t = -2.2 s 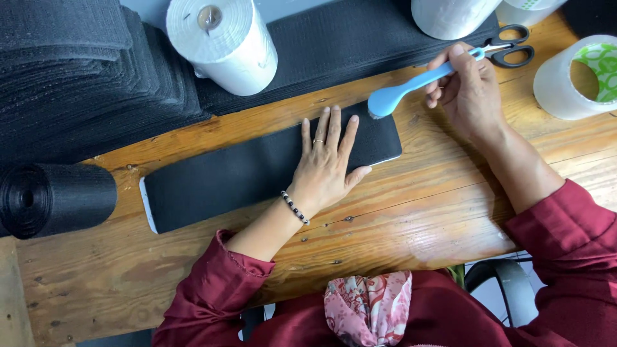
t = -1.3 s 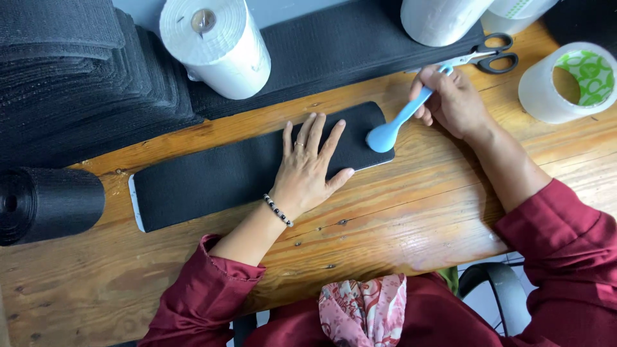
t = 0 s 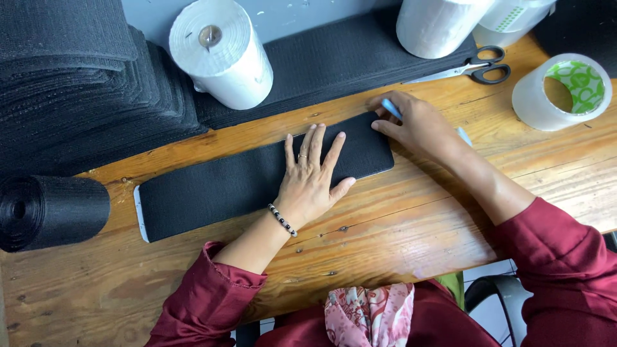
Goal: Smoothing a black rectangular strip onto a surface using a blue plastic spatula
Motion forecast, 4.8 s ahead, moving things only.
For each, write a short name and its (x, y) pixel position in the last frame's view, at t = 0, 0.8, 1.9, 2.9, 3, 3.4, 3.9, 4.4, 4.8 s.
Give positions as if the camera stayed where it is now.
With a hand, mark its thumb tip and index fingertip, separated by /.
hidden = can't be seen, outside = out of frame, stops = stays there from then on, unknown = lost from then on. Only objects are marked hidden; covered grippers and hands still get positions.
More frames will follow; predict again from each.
blue plastic spatula-like brush: (392, 109) (389, 111) (391, 112) (407, 107) (409, 96) (412, 104) (415, 90) (417, 91) (411, 97)
right hand: (372, 127)/(374, 106) (371, 122)/(377, 106) (373, 120)/(381, 109) (424, 94)/(414, 99) (426, 82)/(413, 90) (436, 74)/(416, 93) (434, 74)/(421, 83) (434, 70)/(421, 85) (430, 78)/(413, 90)

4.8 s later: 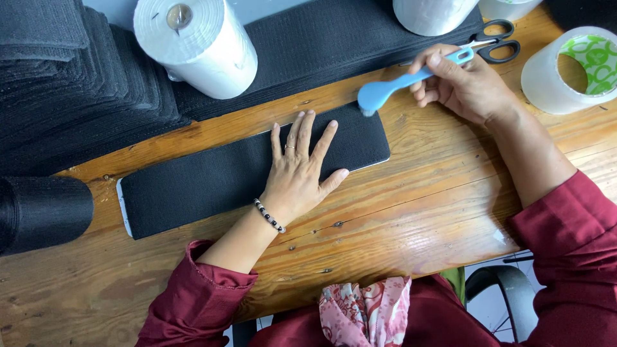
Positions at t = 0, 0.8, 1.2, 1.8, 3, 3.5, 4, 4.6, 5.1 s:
blue plastic spatula-like brush: (409, 80) (406, 116) (406, 109) (404, 114) (399, 84) (400, 95) (399, 95) (401, 79) (403, 85)
black rectangular strip: (254, 171) (254, 169) (254, 168) (258, 167) (265, 163) (266, 163) (267, 163) (270, 163) (273, 162)
right hand: (430, 58)/(411, 72) (425, 84)/(407, 108) (427, 84)/(410, 100) (424, 88)/(406, 107) (426, 64)/(402, 77) (426, 71)/(406, 87) (424, 74)/(401, 86) (427, 61)/(403, 69) (428, 65)/(406, 77)

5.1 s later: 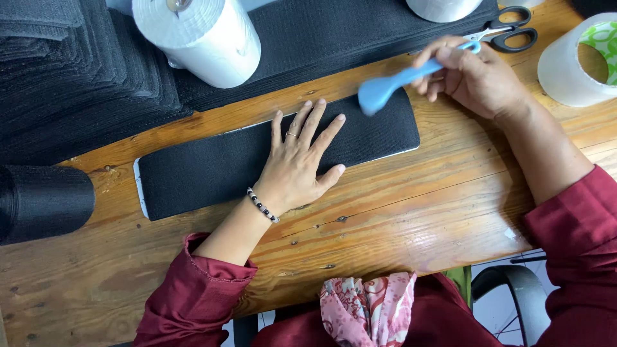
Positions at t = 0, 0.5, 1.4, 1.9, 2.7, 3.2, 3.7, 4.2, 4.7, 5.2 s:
blue plastic spatula-like brush: (412, 74) (413, 87) (429, 107) (430, 104) (421, 53) (419, 63) (419, 63) (422, 65) (412, 70) (410, 70)
right hand: (439, 52)/(415, 66) (437, 57)/(420, 74) (447, 75)/(432, 95) (447, 72)/(431, 93) (454, 33)/(431, 44) (449, 37)/(423, 54) (447, 38)/(422, 55) (451, 38)/(425, 56) (439, 46)/(412, 64) (437, 48)/(411, 64)

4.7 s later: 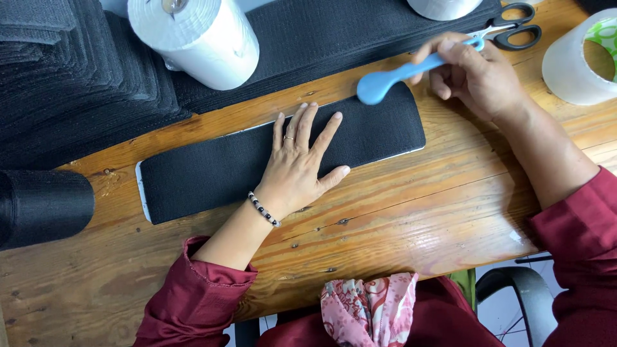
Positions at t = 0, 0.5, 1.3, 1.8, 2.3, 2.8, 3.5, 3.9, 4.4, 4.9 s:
blue plastic spatula-like brush: (414, 69) (411, 70) (407, 91) (404, 72) (401, 73) (401, 76) (402, 87) (407, 114) (410, 119) (405, 118)
right hand: (441, 44)/(413, 63) (439, 46)/(412, 63) (431, 59)/(410, 82) (432, 48)/(406, 64) (427, 51)/(401, 65) (425, 54)/(405, 66) (423, 65)/(405, 76) (422, 85)/(406, 101) (421, 90)/(408, 109) (417, 90)/(406, 113)

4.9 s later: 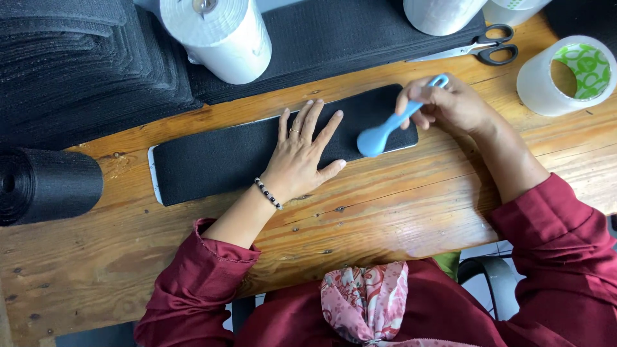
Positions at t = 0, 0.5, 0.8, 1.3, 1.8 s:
blue plastic spatula-like brush: (398, 119) (404, 108) (415, 77) (424, 71) (437, 64)
right hand: (410, 95)/(400, 115) (420, 81)/(405, 102) (442, 51)/(421, 69) (448, 46)/(426, 66) (464, 37)/(440, 57)

